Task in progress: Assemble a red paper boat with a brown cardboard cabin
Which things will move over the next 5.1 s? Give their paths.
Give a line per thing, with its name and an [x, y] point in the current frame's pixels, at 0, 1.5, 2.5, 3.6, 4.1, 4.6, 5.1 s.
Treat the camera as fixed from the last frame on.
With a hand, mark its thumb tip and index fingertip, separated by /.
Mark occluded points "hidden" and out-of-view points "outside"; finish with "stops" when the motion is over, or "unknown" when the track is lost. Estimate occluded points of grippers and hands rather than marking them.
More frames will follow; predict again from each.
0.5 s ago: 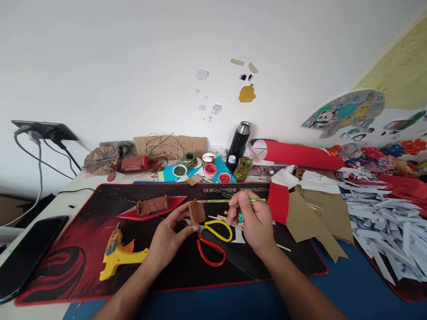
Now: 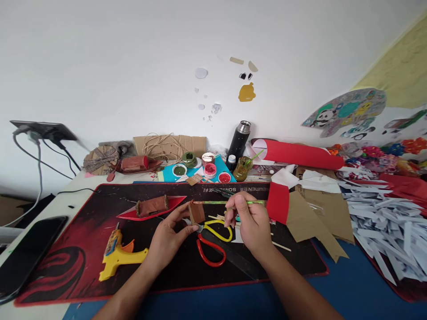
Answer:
thin green paintbrush: [227, 202] [231, 204] [228, 213] [235, 213] [237, 210] [238, 208] [234, 211]
right hand: [237, 193]/[226, 209] [243, 195]/[233, 209] [239, 204]/[229, 221] [247, 202]/[236, 218] [250, 199]/[239, 215] [249, 197]/[237, 212] [245, 198]/[235, 213]

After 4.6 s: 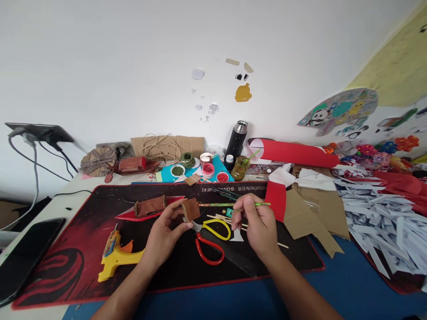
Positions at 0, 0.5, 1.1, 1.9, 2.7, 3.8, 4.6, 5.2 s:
small brown painted cardboard piece: [191, 209] [190, 210] [189, 209] [193, 214] [196, 216] [200, 223] [200, 231] [149, 177]
thin green paintbrush: [234, 204] [230, 207] [237, 193] [248, 172] [247, 162] [248, 168] stops
left hand: [193, 220]/[186, 201] [192, 220]/[186, 201] [190, 219]/[183, 201] [193, 222]/[187, 204] [196, 225]/[190, 206] [199, 240]/[199, 214] [191, 248]/[197, 222] [146, 188]/[145, 175]
right hand: [246, 195]/[235, 210] [242, 196]/[233, 211] [249, 185]/[238, 198] [245, 174]/[238, 167] [248, 179]/[248, 164] [202, 239]/[202, 208] [202, 245]/[199, 216] [209, 238]/[204, 227]

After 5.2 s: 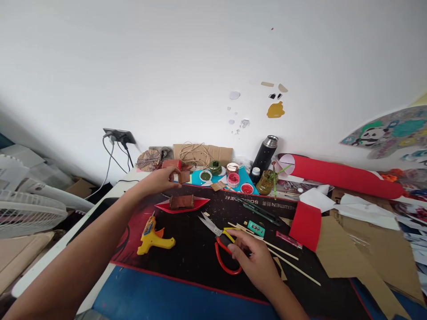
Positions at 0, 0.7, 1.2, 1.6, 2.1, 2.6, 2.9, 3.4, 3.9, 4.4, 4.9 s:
small brown painted cardboard piece: [183, 177] [190, 185] [190, 186] [190, 186] [190, 186] [190, 186] [190, 186] [190, 186] [190, 186] hidden hidden
red paper boat with brown cabin: [181, 204] [181, 204] [181, 204] [181, 204] [181, 204] [189, 205] [208, 222] [221, 213] [212, 208] [205, 195] [200, 193]
left hand: [180, 185]/[180, 175] [184, 191]/[187, 181] [183, 191]/[187, 180] [179, 179]/[179, 172] [173, 212]/[178, 194] [177, 213]/[183, 194] [191, 228]/[201, 205] [201, 227]/[197, 180] [220, 220]/[217, 197] [211, 204]/[207, 191] [203, 199]/[199, 186]
right hand: [228, 243]/[224, 233] [231, 241]/[224, 238] [232, 240]/[225, 239] [234, 238]/[227, 239] [232, 237]/[226, 238] [232, 224]/[229, 214] [232, 219]/[227, 220] [245, 212]/[241, 223] [235, 220]/[231, 219] [230, 258]/[228, 241] [234, 253]/[229, 240]

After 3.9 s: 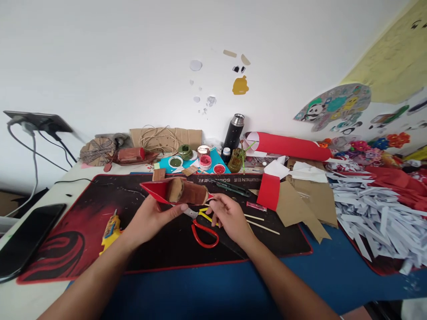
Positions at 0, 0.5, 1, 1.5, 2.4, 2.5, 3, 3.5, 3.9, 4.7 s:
red paper boat with brown cabin: [183, 193] [174, 181] [169, 180] [147, 172] [149, 175] [150, 175] [152, 176] [157, 178] [154, 177] [143, 173]
scissors with red and yellow handles: [201, 224] [199, 220] [200, 218] [205, 213] [190, 231] stops
left hand: [192, 203]/[188, 181] [180, 189]/[176, 177] [172, 185]/[167, 173] [144, 173]/[152, 169] [144, 174]/[152, 170] [144, 175]/[153, 170] [149, 175]/[156, 169] [153, 178]/[158, 169] [152, 177]/[157, 171] [142, 172]/[148, 166]
right hand: [208, 200]/[206, 200] [208, 235]/[205, 220] [211, 229]/[206, 220] [209, 222]/[206, 215] [181, 202]/[186, 197] [182, 200]/[187, 200] [182, 198]/[186, 200] [183, 198]/[184, 197] [191, 189]/[192, 188] [189, 178]/[191, 171]

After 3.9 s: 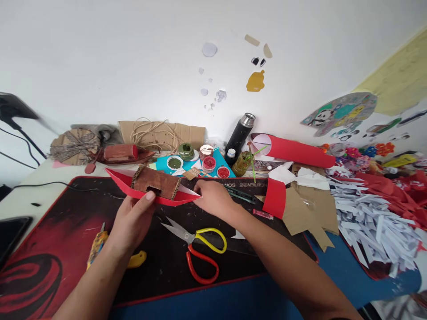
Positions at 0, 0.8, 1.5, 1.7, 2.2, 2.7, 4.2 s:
red paper boat with brown cabin: [155, 186] [142, 181] [137, 179] [142, 181] [144, 181] [126, 179] [141, 184]
small tan cardboard piece: [191, 174] [190, 175] [200, 169] [204, 175] [206, 187] hidden [192, 191]
left hand: [155, 189]/[159, 179] [143, 184]/[148, 173] [137, 182]/[142, 169] [142, 184]/[145, 172] [145, 184]/[149, 175] [124, 179]/[135, 171] [136, 188]/[144, 179]
right hand: [195, 195]/[195, 194] [191, 182]/[193, 174] [204, 159]/[201, 167] [211, 163]/[209, 171] [213, 174]/[213, 184] [192, 189]/[184, 185] [203, 254]/[196, 235]

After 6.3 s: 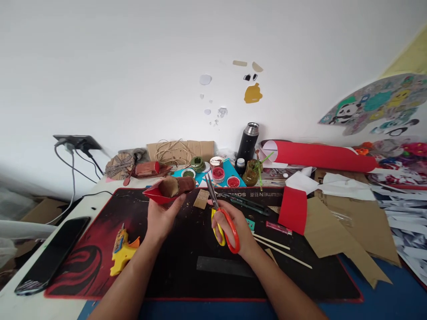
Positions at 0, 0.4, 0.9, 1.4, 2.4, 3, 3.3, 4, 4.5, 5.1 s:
red paper boat with brown cabin: [172, 188] [176, 191] [178, 192] [178, 192] [179, 194] [177, 195] [178, 195] [185, 198] [186, 197] [181, 195]
scissors with red and yellow handles: [220, 216] [218, 221] [216, 224] [214, 224] [212, 226] [212, 226] [212, 226] [216, 227] stops
left hand: [185, 191]/[174, 182] [189, 196]/[174, 185] [191, 198]/[176, 186] [195, 198]/[180, 185] [195, 198]/[186, 190] [194, 199]/[188, 191] [193, 199]/[187, 190] [199, 202]/[190, 192] [200, 202]/[190, 194] [197, 201]/[187, 191]
right hand: [212, 210]/[205, 203] [203, 219]/[203, 208] [200, 224]/[201, 213] [201, 223]/[201, 217] [209, 226]/[205, 226] [201, 225]/[201, 223] [195, 231]/[199, 223] [199, 223]/[206, 228] [202, 220]/[212, 231] [207, 220]/[215, 231]

